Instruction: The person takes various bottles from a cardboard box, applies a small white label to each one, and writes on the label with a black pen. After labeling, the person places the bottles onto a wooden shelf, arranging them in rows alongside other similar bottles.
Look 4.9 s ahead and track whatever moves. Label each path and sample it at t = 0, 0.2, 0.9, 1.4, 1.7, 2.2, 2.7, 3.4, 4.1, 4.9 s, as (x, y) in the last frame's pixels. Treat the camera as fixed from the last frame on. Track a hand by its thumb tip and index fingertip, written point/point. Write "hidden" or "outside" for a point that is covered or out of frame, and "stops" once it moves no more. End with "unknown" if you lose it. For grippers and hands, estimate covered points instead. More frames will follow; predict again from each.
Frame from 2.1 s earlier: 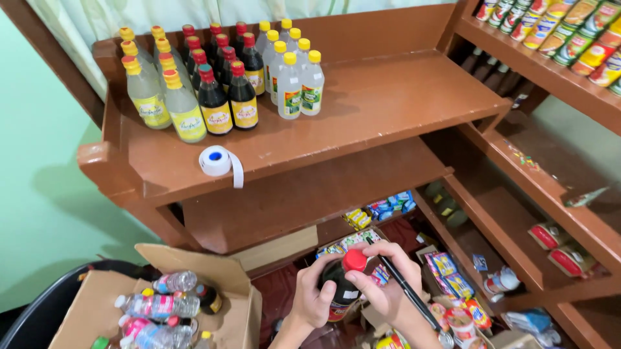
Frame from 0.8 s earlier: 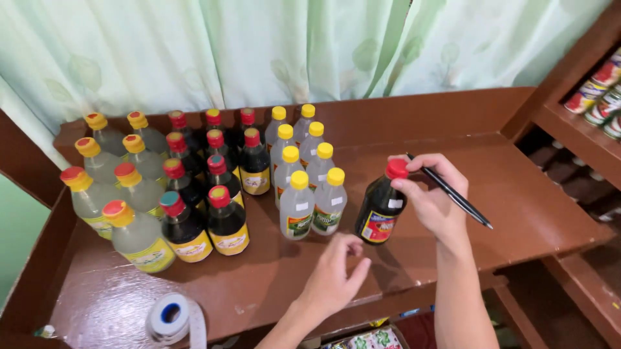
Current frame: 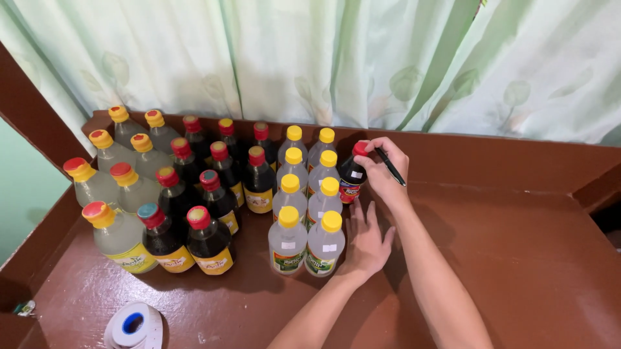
dark sauce bottle with red cap: (352, 175) (351, 170) (348, 161) stops
black pen: (390, 166) (385, 160) (417, 204) outside outside outside outside outside outside outside
left hand: (394, 231)/(370, 201) (386, 219)/(362, 193) (394, 256)/(377, 220) outside outside outside outside outside outside outside
right hand: (358, 158)/(368, 151) (355, 150)/(366, 145) (397, 175)/(394, 173) outside outside outside outside outside outside outside

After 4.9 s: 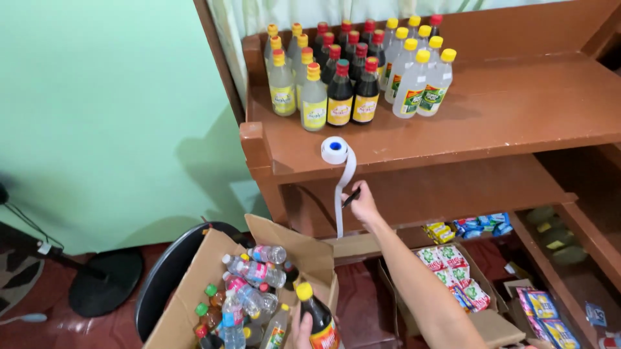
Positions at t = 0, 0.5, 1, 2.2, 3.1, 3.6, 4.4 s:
dark sauce bottle with yellow cap: (318, 322) (341, 293) (342, 283) (344, 279) (353, 281) (356, 278) (404, 277)
black pen: (351, 198) (380, 201) (391, 240) (399, 257) (375, 295) (397, 277) (430, 271)
roll of white labels: (334, 149) (334, 147) (333, 136) (327, 135) stops
small white label: hidden hidden hidden (374, 236) (355, 258) (363, 258) (400, 256)
left hand: (306, 314)/(315, 294) (325, 264)/(351, 251) (333, 262)/(360, 241) (339, 246)/(350, 235) (343, 248)/(349, 236) (354, 252)/(355, 237) (392, 241)/(403, 247)
right hand: (343, 194)/(353, 188) (360, 201)/(373, 195) (376, 224)/(394, 226) (383, 237)/(399, 239) (364, 276)/(366, 275) (386, 258)/(391, 262) (415, 255)/(419, 264)

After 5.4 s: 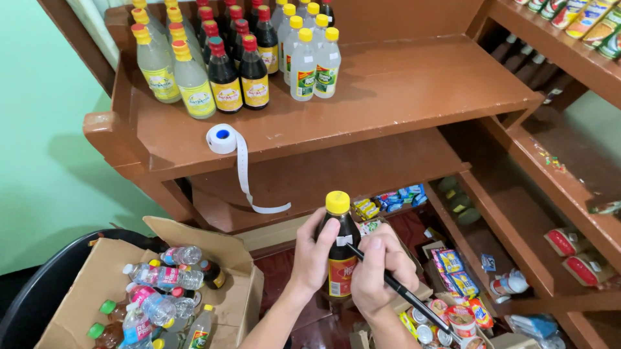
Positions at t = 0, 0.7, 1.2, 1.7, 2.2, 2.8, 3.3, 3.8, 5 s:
dark sauce bottle with yellow cap: (341, 250) (311, 189) (312, 170) (304, 146) (323, 105) (369, 58) (353, 35) (346, 29) (341, 19)
black pen: (400, 289) (366, 226) (365, 209) (365, 170) (352, 153) (390, 96) (366, 61) (355, 61) (370, 59)
small white label: (344, 240) (317, 185) (316, 169) (307, 146) (329, 109) (372, 63) (352, 34) (345, 30) (344, 21)
left hand: (336, 223)/(345, 216) (314, 178)/(325, 176) (316, 165)/(325, 165) (309, 147)/(323, 150) (331, 110)/(331, 106) (358, 74)/(351, 63) (350, 72)/(339, 54) (350, 62)/(338, 50) (349, 62)/(340, 48)
right hand: (375, 240)/(379, 263) (344, 183)/(349, 209) (347, 168)/(349, 192) (369, 161)/(354, 154) (319, 154)/(345, 136) (362, 90)/(380, 81) (349, 56)/(363, 48) (347, 51)/(351, 46) (363, 52)/(363, 49)

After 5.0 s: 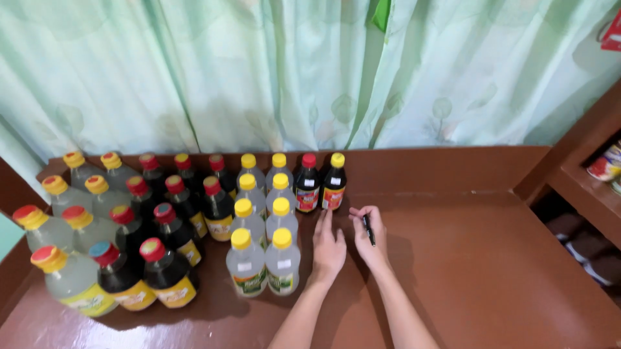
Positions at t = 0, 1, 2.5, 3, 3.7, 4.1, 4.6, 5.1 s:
black pen: (369, 229) outside outside outside outside outside outside outside
left hand: (338, 227)/(328, 206) outside outside outside outside outside outside outside
right hand: (360, 218)/(360, 214) outside outside outside outside outside outside outside

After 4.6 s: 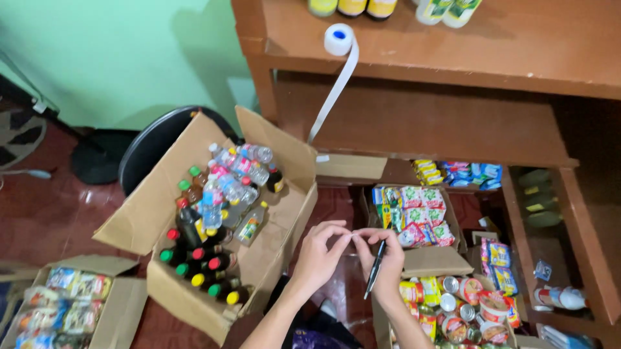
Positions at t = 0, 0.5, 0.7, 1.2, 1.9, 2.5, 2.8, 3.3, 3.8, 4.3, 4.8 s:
dark sauce bottle with red cap: (219, 262) (219, 262) (224, 259) (247, 247) (300, 221) (364, 195) (406, 194) (432, 191) (433, 182) (428, 137) (429, 90)
black pen: (376, 268) (323, 249) (300, 252) (293, 258) (298, 244) (391, 238) (448, 230) (487, 211) (493, 190) (474, 146) (485, 88)
small white label: (353, 234) (292, 232) (270, 235) (269, 240) (328, 194) (404, 179) (429, 183) (462, 179) (454, 170) (443, 120) (442, 57)
left hand: (347, 238)/(346, 233) (240, 250)/(239, 241) (224, 270)/(221, 247) (239, 244)/(248, 235) (295, 187)/(304, 167) (347, 179)/(368, 180) (400, 184)/(410, 174) (433, 181)/(437, 173) (432, 167)/(445, 164) (442, 113)/(444, 116) (433, 47)/(447, 54)
right hand: (356, 238)/(371, 241) (301, 238)/(310, 235) (277, 239)/(285, 235) (276, 245)/(284, 243) (276, 228)/(312, 221) (378, 204)/(408, 207) (437, 186)/(459, 196) (464, 180)/(497, 183) (473, 168)/(478, 167) (456, 120)/(465, 124) (488, 57)/(478, 58)

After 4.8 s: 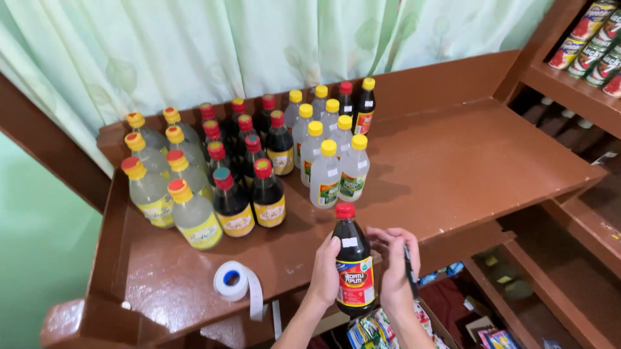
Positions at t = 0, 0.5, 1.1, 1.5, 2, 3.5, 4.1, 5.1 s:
dark sauce bottle with red cap: (353, 264) (339, 236) (360, 233) (356, 232) (359, 231) (406, 214) (378, 161) (346, 129)
black pen: (409, 269) (426, 228) (425, 237) (415, 239) (419, 240) (461, 212) (412, 168) (371, 150)
small white label: (349, 242) (331, 218) (365, 223) (365, 224) (366, 223) (408, 213) (378, 159) (348, 127)
left hand: (335, 238)/(354, 234) (321, 214)/(340, 210) (354, 216)/(361, 204) (354, 215)/(360, 206) (356, 214)/(363, 204) (399, 187)/(420, 195) (393, 192)/(379, 175) (374, 164)/(352, 146)
right hand: (395, 235)/(386, 232) (430, 212)/(392, 217) (390, 212)/(397, 227) (387, 208)/(397, 230) (390, 206)/(397, 227) (428, 220)/(427, 206) (385, 172)/(396, 157) (357, 141)/(369, 139)

